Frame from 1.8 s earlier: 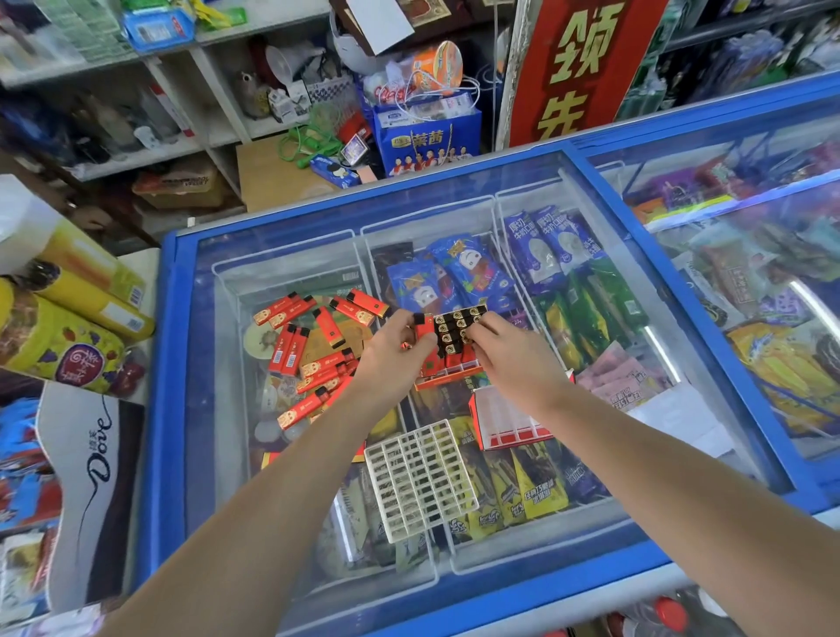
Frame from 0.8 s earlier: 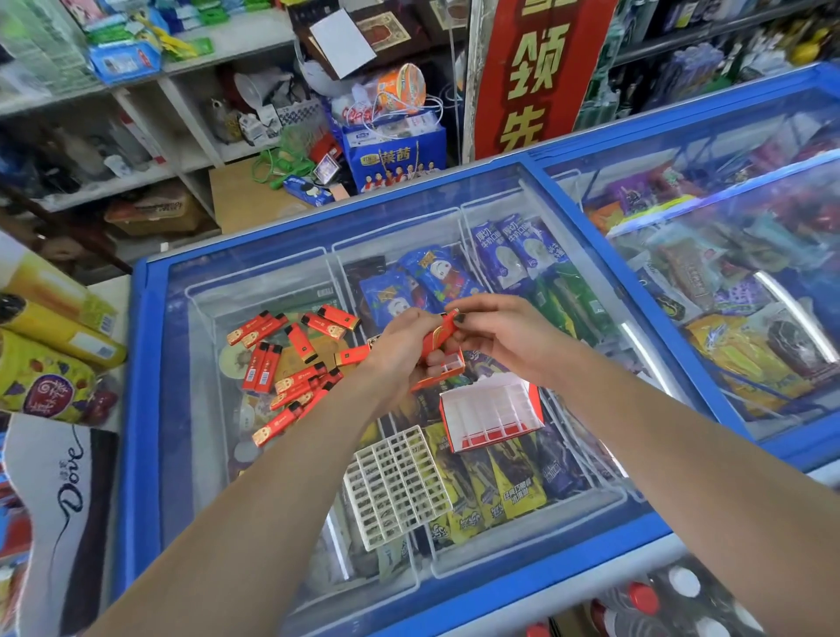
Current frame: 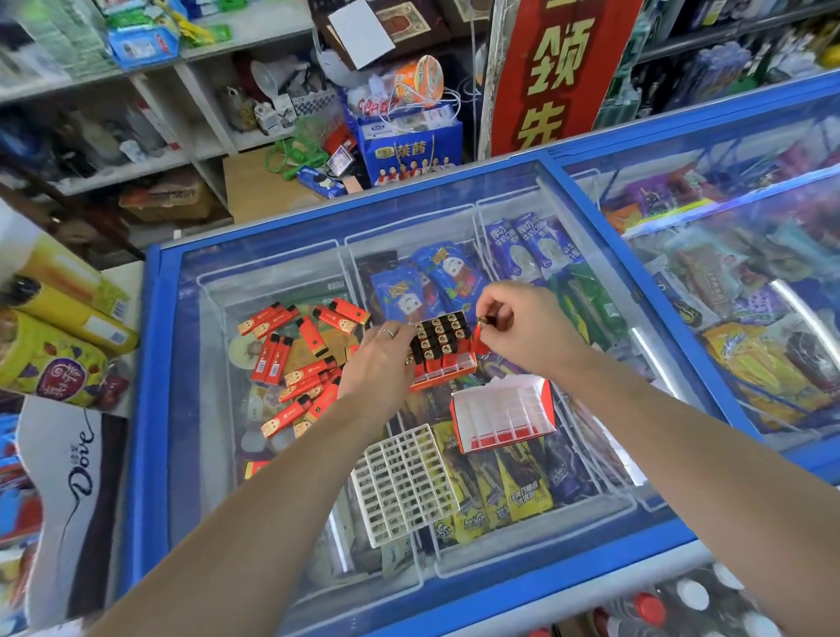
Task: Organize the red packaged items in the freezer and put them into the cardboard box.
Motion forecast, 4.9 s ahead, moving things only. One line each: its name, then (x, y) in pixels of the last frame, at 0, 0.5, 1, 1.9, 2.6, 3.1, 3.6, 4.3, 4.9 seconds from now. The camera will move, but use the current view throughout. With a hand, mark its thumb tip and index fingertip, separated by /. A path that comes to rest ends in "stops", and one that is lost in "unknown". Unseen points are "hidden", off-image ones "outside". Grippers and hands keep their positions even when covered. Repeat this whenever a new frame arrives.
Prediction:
bunch of red lighters: hidden hidden hidden (283, 470) (261, 427) (287, 413) (292, 373) (293, 378) (305, 365)
bunch of red lighters: hidden hidden hidden (327, 446) (350, 410) (327, 393) (330, 359) (348, 348) (340, 338)
left hand: (408, 361)/(412, 324) (399, 362)/(411, 328) (399, 373)/(411, 317) (267, 490)/(269, 457) (264, 433)/(270, 424) (294, 420)/(278, 411) (281, 386)/(278, 371) (296, 386)/(288, 377) (297, 376)/(294, 371)
right hand: (488, 328)/(481, 322) (474, 343)/(464, 338) (479, 353)/(466, 345) (345, 427)/(348, 417) (345, 421)/(350, 419) (314, 397)/(351, 384) (325, 372)/(337, 364) (368, 377)/(359, 338) (343, 343)/(340, 321)

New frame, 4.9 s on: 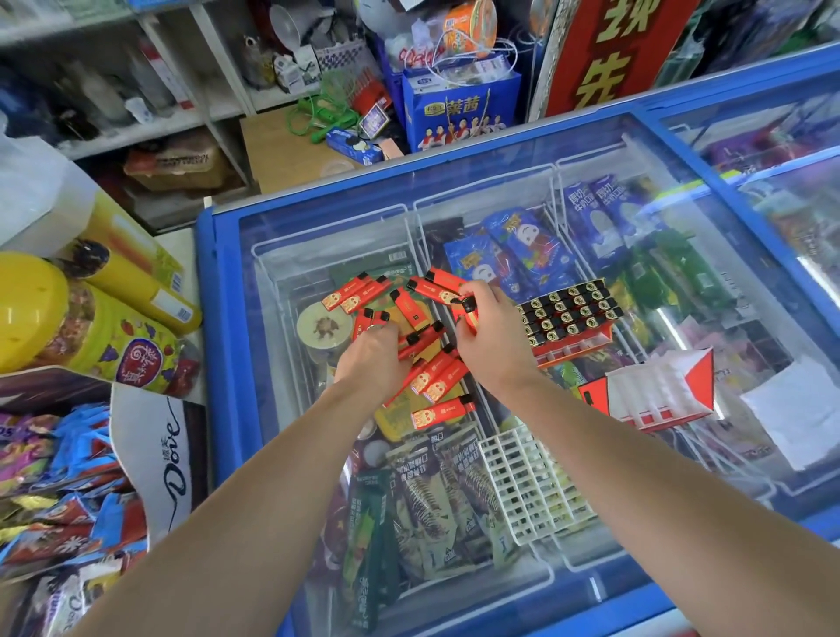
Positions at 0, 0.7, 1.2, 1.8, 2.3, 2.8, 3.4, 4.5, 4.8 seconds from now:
bunch of red lighters: (409, 344) (473, 382) (583, 425) (586, 416) (586, 378) (577, 391) (568, 407) (529, 364) (590, 358)
bunch of red lighters: (467, 313) (541, 376) (664, 432) (723, 407) (659, 384) (639, 387) (631, 387) (631, 384) (637, 384)
left hand: (401, 356)/(397, 351) (495, 366)/(489, 370) (624, 427)/(595, 417) (612, 423)/(600, 413) (628, 379)/(597, 385) (613, 393)/(591, 378) (610, 409)/(592, 394) (536, 362)/(516, 353) (614, 358)/(599, 356)
right hand: (464, 318)/(460, 294) (505, 378)/(501, 363) (644, 407)/(631, 394) (686, 403)/(694, 389) (650, 387)/(636, 374) (641, 398)/(622, 375) (646, 394)/(616, 374) (650, 383)/(625, 367) (640, 383)/(629, 374)

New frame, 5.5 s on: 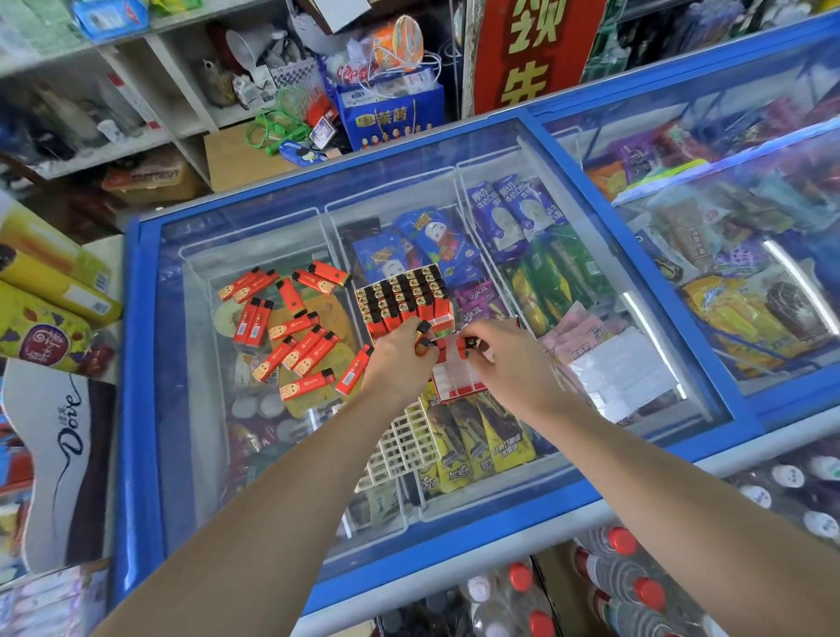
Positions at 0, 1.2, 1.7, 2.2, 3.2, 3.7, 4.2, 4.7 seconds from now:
bunch of red lighters: (424, 340) (422, 339) (423, 339) (418, 319) (426, 339) (418, 336) stops
bunch of red lighters: (466, 345) (462, 347) (445, 348) (452, 346) stops
left hand: (431, 346)/(433, 343) (431, 346)/(431, 345) (433, 346)/(432, 344) (441, 323)/(424, 326) (419, 292)/(448, 345) (412, 297)/(442, 356) (432, 342)/(417, 331) (424, 344)/(420, 328)
right hand: (474, 348)/(460, 338) (475, 346)/(475, 341) (479, 360)/(460, 351) (481, 326)/(467, 312) (458, 356)/(456, 342) (479, 350)/(469, 345) (486, 338)/(477, 327) (490, 337)/(477, 329)

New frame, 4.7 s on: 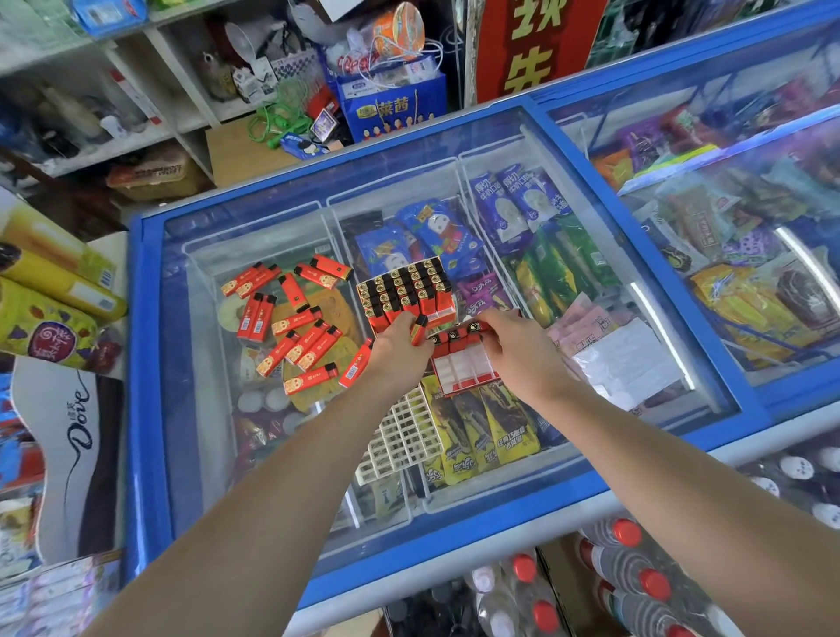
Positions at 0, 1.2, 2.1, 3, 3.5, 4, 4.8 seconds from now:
red cardboard box with white interior: (469, 360) (469, 360) (479, 356) (477, 357) (471, 355) (489, 338) (489, 338)
bunch of red lighters: (417, 330) (449, 336) (442, 345) hidden hidden hidden hidden
left hand: (426, 338)/(422, 322) (444, 319)/(456, 326) (434, 350)/(435, 337) (434, 350)/(437, 334) (401, 348)/(403, 344) (256, 331)/(252, 324) (264, 327)/(241, 317)
right hand: (492, 330)/(479, 322) (473, 328)/(458, 315) (510, 315)/(498, 311) (512, 328)/(499, 320) (510, 330)/(500, 322) (329, 273)/(318, 251) (332, 279)/(335, 266)

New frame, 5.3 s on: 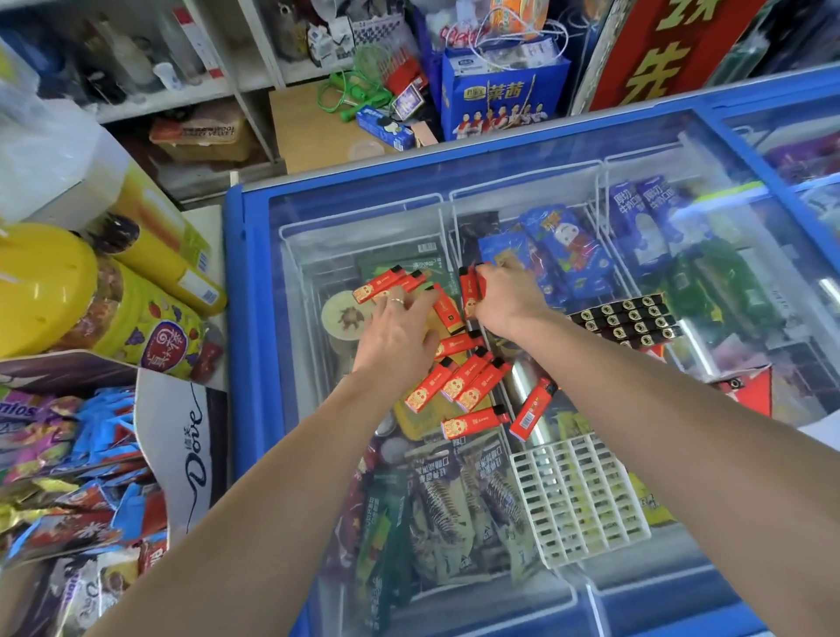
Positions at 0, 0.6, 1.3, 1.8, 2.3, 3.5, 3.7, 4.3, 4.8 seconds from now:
red lighter: (475, 284) (485, 288) (616, 305) (831, 384) (809, 395) (753, 385) (757, 388) (758, 389) (770, 397)
red lighter: (446, 309) (488, 327) (549, 354) (681, 399) (691, 400) (680, 406) (679, 408) (682, 407) (648, 413)
left hand: (432, 327)/(433, 286) (425, 324)/(440, 309) (561, 373)/(550, 362) (724, 419)/(668, 376) (724, 424)/(683, 377) (714, 429)/(684, 382) (712, 428)/(682, 380) (716, 427)/(686, 377) (680, 428)/(666, 409)
right hand: (478, 305)/(479, 279) (490, 306)/(498, 301) (598, 326)/(621, 309) (833, 394)/outside (828, 398)/(802, 389) (791, 390)/(762, 376) (792, 390)/(763, 378) (797, 387)/(780, 383) (783, 394)/(778, 387)

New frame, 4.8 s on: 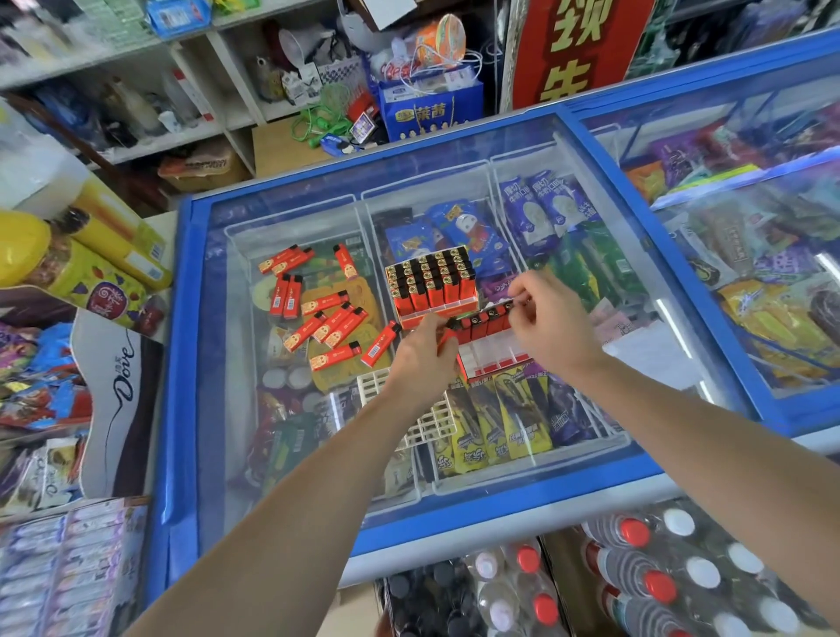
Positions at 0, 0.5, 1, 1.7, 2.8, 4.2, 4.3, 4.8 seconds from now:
red lighter: (446, 332) (453, 336) (474, 333) (460, 334) hidden hidden hidden hidden
red lighter: (381, 343) (381, 343) (381, 343) (381, 343) (382, 334) (362, 335) (365, 335) (380, 367)
bunch of red lighters: (333, 328) (333, 328) (333, 328) (333, 328) (333, 328) (336, 323) (332, 323) (330, 366)
left hand: (452, 335)/(451, 325) (457, 343)/(458, 340) (444, 346)/(445, 318) (440, 345)/(456, 315) (335, 369)/(298, 323) (331, 343)/(335, 327) (328, 344)/(329, 329) (347, 373)/(335, 378)
right hand: (520, 304)/(513, 299) (464, 341)/(452, 326) (496, 331)/(483, 325) (481, 348)/(470, 338) (360, 342)/(378, 331) (361, 335)/(359, 328) (365, 338)/(363, 331) (381, 375)/(377, 365)

